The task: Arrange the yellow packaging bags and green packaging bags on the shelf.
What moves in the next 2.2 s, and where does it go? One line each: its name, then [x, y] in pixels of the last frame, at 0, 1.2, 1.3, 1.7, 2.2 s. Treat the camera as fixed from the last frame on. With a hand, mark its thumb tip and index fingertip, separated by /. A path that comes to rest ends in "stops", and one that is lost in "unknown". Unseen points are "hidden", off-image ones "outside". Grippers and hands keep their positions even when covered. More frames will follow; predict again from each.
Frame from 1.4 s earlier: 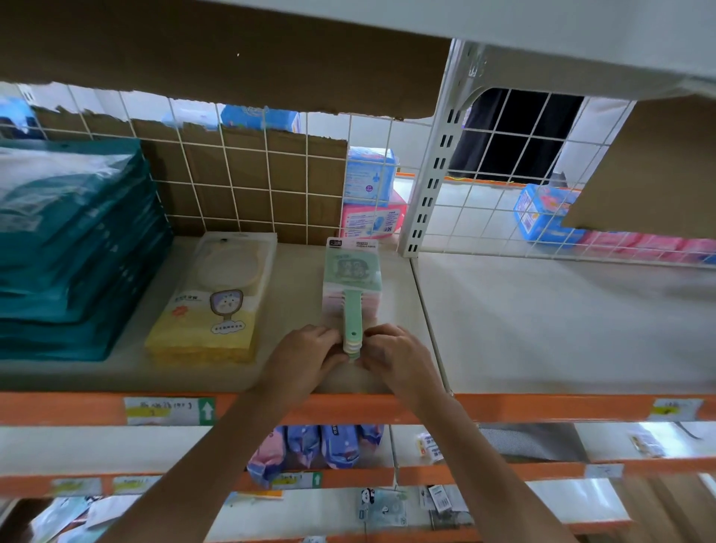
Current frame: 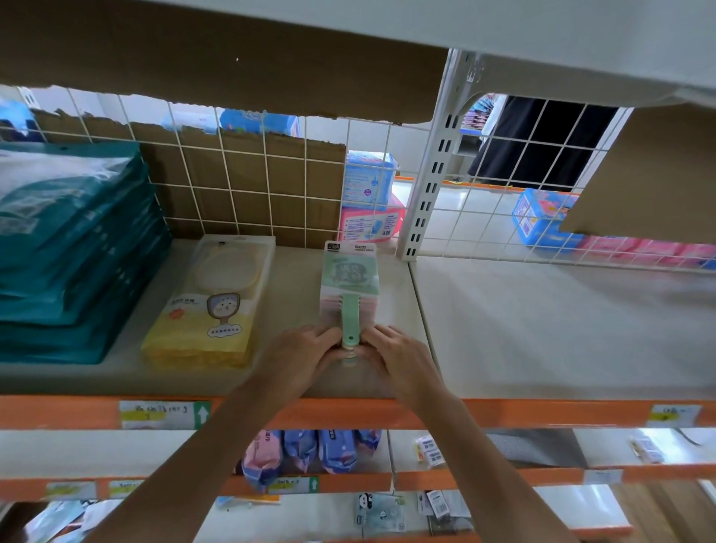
left hand: [349, 345]/[341, 345] [347, 341]/[343, 332] [338, 338]/[334, 336] [319, 346]/[325, 319] [339, 360]/[335, 354]
right hand: [353, 343]/[352, 338] [353, 343]/[357, 331] [361, 337]/[361, 329] [368, 350]/[366, 325] [353, 360]/[358, 352]

